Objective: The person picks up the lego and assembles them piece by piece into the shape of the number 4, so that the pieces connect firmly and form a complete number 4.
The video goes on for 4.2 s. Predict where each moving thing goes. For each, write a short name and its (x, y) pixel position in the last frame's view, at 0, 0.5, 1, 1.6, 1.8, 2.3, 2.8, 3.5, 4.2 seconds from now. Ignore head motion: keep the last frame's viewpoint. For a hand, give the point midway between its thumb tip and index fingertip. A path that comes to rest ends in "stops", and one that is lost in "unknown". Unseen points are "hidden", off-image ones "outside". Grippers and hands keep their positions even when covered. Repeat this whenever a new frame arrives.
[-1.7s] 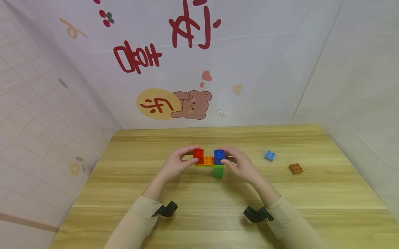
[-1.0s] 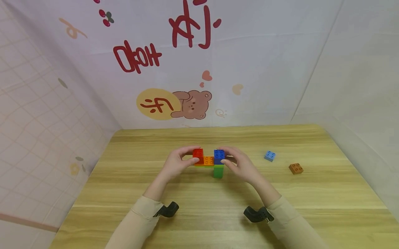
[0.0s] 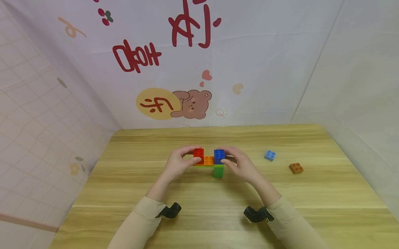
right hand: (220, 155) (220, 155) (220, 155) (220, 155) (220, 155) (220, 155) (220, 156) (225, 156) (268, 159)

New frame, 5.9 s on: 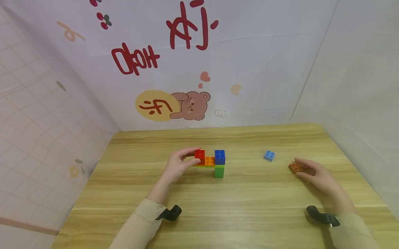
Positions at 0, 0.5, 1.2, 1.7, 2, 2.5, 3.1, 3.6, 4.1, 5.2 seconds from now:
brown lego brick: (295, 168) (295, 170) (279, 166) (261, 164) (251, 164) (235, 157) (223, 151) stops
right hand: (299, 167) (299, 170) (281, 167) (263, 166) (254, 165) (238, 159) (224, 153) (222, 152) stops

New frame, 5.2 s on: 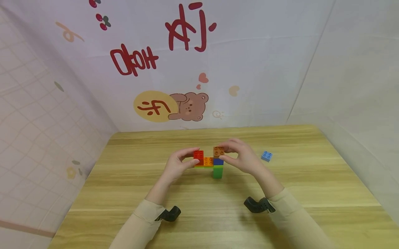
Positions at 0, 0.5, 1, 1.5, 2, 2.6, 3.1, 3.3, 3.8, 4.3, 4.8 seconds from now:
right hand: (218, 153) (219, 154) (219, 154) (218, 154) (218, 153) (219, 153) (219, 153) (220, 153) (242, 155) (268, 152) (269, 154)

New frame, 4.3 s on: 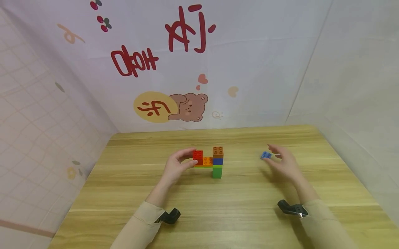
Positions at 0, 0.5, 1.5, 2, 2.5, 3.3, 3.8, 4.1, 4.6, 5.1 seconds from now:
light blue lego brick: (266, 156) (266, 156) (266, 158) (258, 155) (241, 149) (215, 144) (200, 150) (198, 151) stops
right hand: (267, 152) (268, 154) (268, 158) (261, 156) (244, 150) (216, 146) (200, 152) (198, 153) stops

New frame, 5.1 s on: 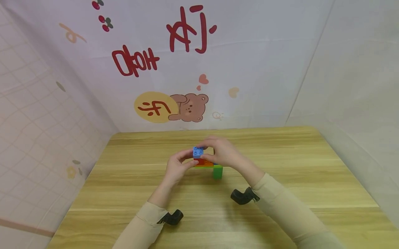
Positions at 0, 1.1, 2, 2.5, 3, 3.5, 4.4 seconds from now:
brown lego brick: (218, 152) (218, 152) (218, 152) (218, 152) (218, 152) (222, 152) (223, 146)
light blue lego brick: (198, 152) (199, 153) (201, 153) (201, 152) (201, 152) (202, 153) (203, 145)
right hand: (198, 153) (199, 154) (201, 154) (201, 153) (221, 151) (223, 160) (225, 157)

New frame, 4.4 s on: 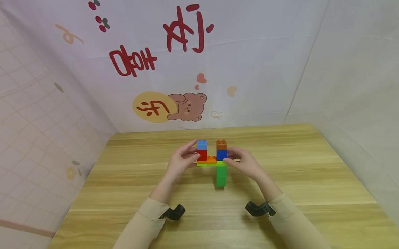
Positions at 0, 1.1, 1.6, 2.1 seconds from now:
left hand: (199, 148) (203, 157) stops

